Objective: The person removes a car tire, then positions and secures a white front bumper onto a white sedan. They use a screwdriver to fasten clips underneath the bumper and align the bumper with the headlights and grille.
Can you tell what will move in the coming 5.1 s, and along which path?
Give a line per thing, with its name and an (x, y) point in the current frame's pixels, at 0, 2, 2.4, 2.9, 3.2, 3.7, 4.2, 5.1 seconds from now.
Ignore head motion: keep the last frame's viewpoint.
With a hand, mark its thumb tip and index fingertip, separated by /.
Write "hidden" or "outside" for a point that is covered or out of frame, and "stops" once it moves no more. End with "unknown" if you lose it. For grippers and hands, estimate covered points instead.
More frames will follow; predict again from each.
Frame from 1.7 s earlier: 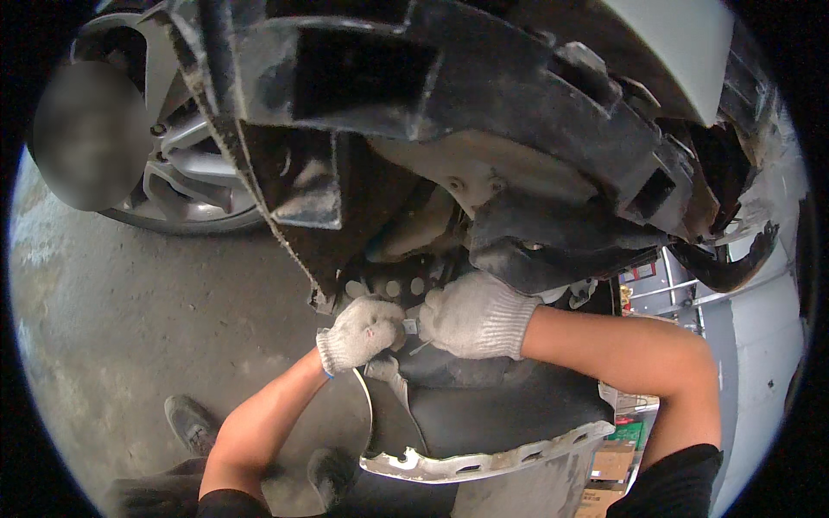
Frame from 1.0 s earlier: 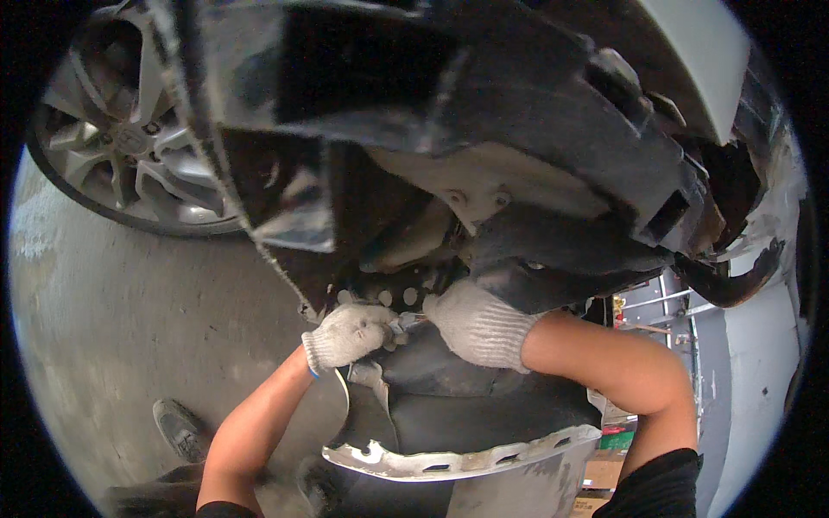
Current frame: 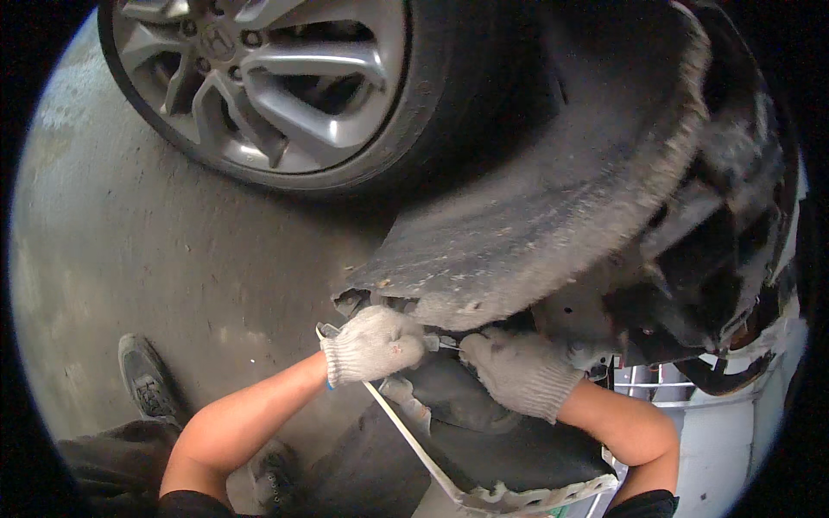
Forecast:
gray wiring connector: (433, 342) (441, 334) (444, 337) (441, 337) (441, 335) (438, 344) (435, 332) (449, 340)
left hand: (418, 349)/(414, 355) (444, 350)/(433, 325) (451, 354)/(440, 332) (446, 353)/(438, 331) (442, 351)/(434, 329) (448, 358)/(445, 335) (443, 347)/(418, 326) (428, 356)/(419, 338)
right hand: (475, 363)/(479, 353) (464, 354)/(469, 341) (467, 355)/(467, 348) (465, 349)/(467, 341) (461, 346)/(467, 343) (459, 355)/(471, 358) (462, 337)/(461, 321) (461, 346)/(466, 323)

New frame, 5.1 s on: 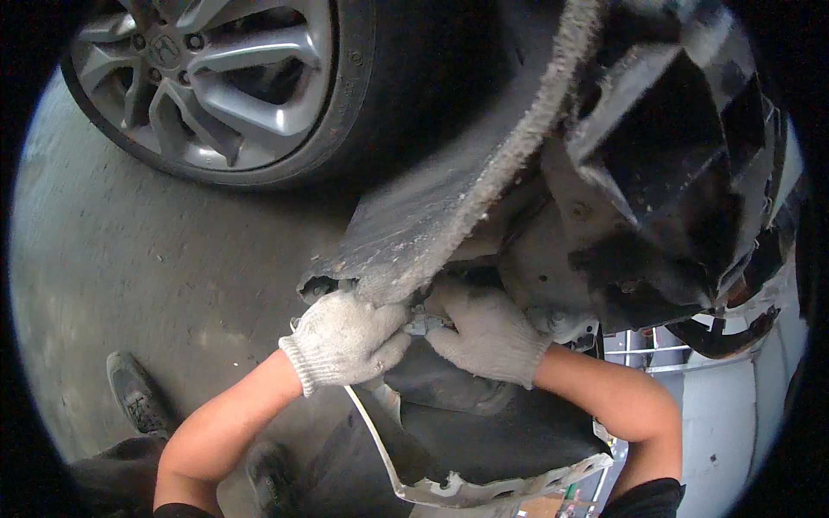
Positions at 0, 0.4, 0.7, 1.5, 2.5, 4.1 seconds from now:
white front bumper: (486, 447) (486, 447) (486, 447) (486, 447) (501, 447) (418, 156)
small screwdriver: hidden hidden hidden (417, 357) (574, 492) hidden
gray wiring connector: (421, 324) (416, 330) (410, 340) (382, 298) hidden hidden
left hand: (399, 342)/(389, 325) (393, 348)/(383, 331) (397, 351)/(387, 338) (371, 313)/(358, 296) (362, 417)/(357, 384) unknown
right hand: (433, 328)/(437, 304) (427, 336)/(430, 313) (422, 344)/(417, 315) (436, 359)/(419, 329) (569, 472)/(579, 440) (617, 477)/(600, 476)

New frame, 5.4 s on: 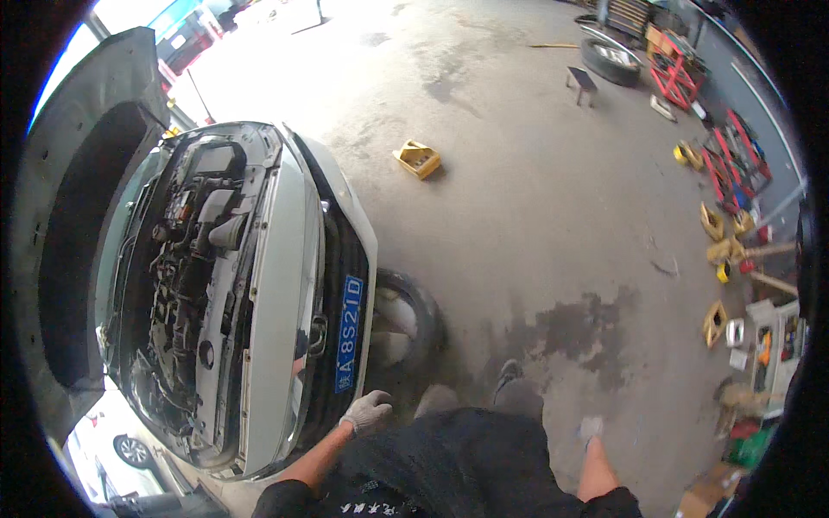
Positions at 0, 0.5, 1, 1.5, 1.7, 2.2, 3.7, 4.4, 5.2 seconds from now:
white front bumper: (363, 304) (363, 304) (363, 304) (319, 146) (315, 141) stops
small screwdriver: hidden hidden hidden (242, 138) (243, 138) (240, 140) (236, 140) (266, 124) hidden
left hand: (392, 402)/(390, 392) (396, 213)/(394, 207) (283, 138)/(279, 141) (241, 137)/(237, 139) (242, 137)/(239, 140) (240, 139)/(235, 142) (237, 138)/(232, 142) (261, 123)/(258, 123) (322, 123)/(315, 125)
right hand: (580, 422)/(580, 424) (386, 209)/(382, 211) (344, 114)/(344, 121) (294, 142)/(296, 150) (290, 145)/(293, 154) (287, 146)/(292, 155) (288, 141)/(291, 147) (290, 143)/(293, 146) (289, 134)/(293, 139)

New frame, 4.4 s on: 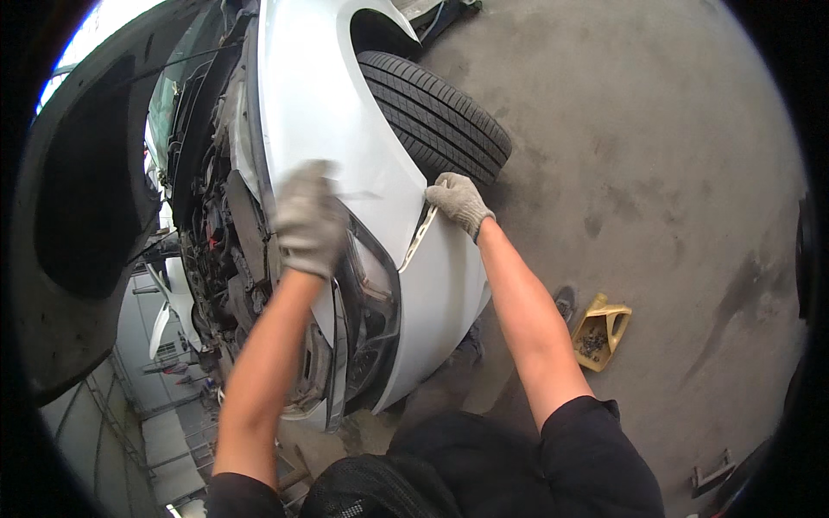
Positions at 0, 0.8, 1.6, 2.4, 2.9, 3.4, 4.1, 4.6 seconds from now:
white front bumper: (437, 304) (487, 296) (460, 263) (432, 241) (487, 259) (511, 261) (493, 247) (470, 249)
small screwdriver: (350, 196) hidden (401, 374) (372, 374) (383, 395) (386, 374) (393, 329) (396, 332)
left hand: (333, 185)/(332, 167) (445, 352)/(439, 331) (389, 363)/(387, 358) (372, 378)/(366, 375) (374, 387)/(374, 385) (406, 387)/(384, 383) (400, 350)/(395, 347) (408, 349)/(395, 342)
right hand: (431, 194)/(436, 197) (426, 202)/(438, 200) (412, 216)/(416, 212) (400, 200)/(406, 187) (411, 213)/(423, 204) (416, 216)/(432, 207) (420, 222)/(418, 215) (408, 237)/(418, 229)

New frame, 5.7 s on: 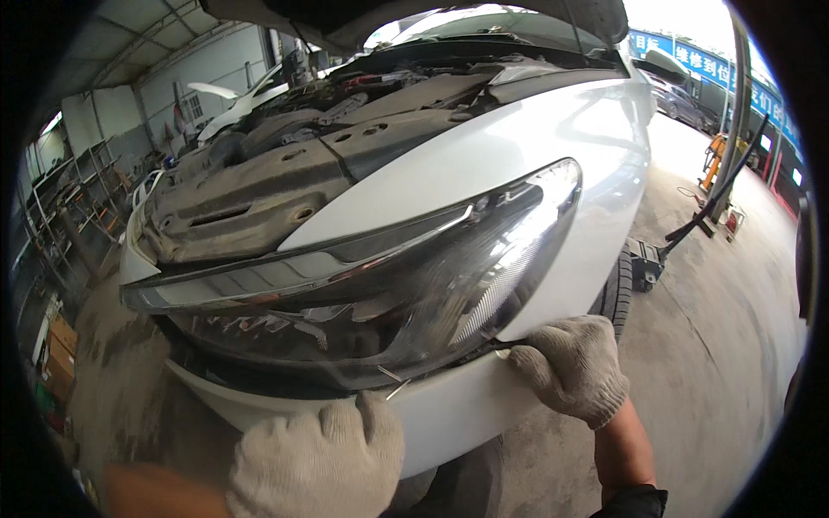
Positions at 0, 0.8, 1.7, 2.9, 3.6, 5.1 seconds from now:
white front bumper: (440, 421) (429, 410) (441, 416) (421, 418) (367, 440) (308, 430)
small screwdriver: (394, 392) (389, 399) (399, 388) (389, 401) (249, 353) (250, 346)
left hand: (359, 427)/(354, 408) (362, 439)/(357, 411) (373, 427)/(365, 418) (372, 433)/(365, 420) (228, 372)/(235, 365) (231, 359)/(242, 357)
right hand: (514, 351)/(516, 344) (517, 368)/(517, 352) (521, 364)/(531, 355) (522, 368)/(508, 340) (542, 337)/(546, 340) (503, 355)/(514, 371)

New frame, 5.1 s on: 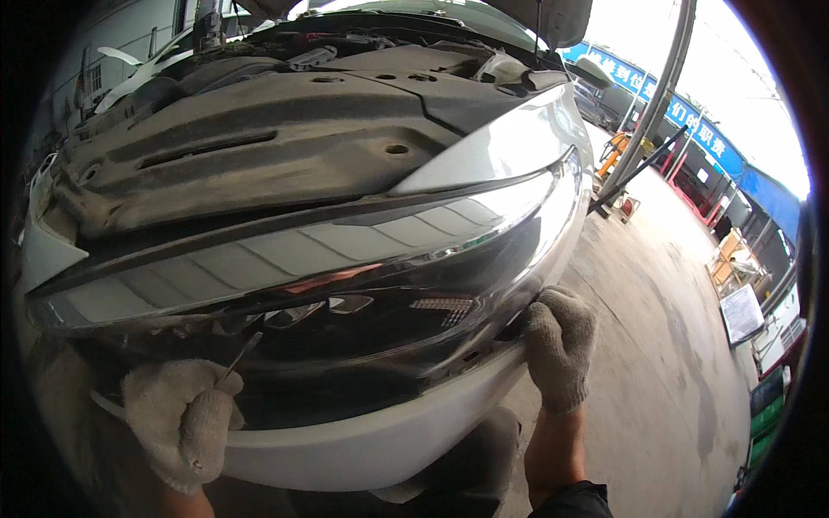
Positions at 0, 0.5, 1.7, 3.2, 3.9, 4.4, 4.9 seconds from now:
white front bumper: (363, 453) (324, 457) (347, 444) (360, 435) (364, 458) stops
small screwdriver: (233, 364) (228, 378) (218, 422) (355, 371) (347, 399) (335, 396) (277, 437)
left hand: (216, 391)/(221, 381) (198, 408)/(203, 386) (196, 430)/(192, 406) (309, 388)/(315, 378) (299, 409)/(309, 395) (299, 405)/(301, 392) (234, 458)/(230, 427)
right hand: (528, 315)/(532, 329) (536, 314)/(535, 327) (535, 325)/(533, 330) (545, 270)/(537, 293) (536, 302)/(527, 317) (532, 305)/(536, 324) (519, 338)/(535, 339)

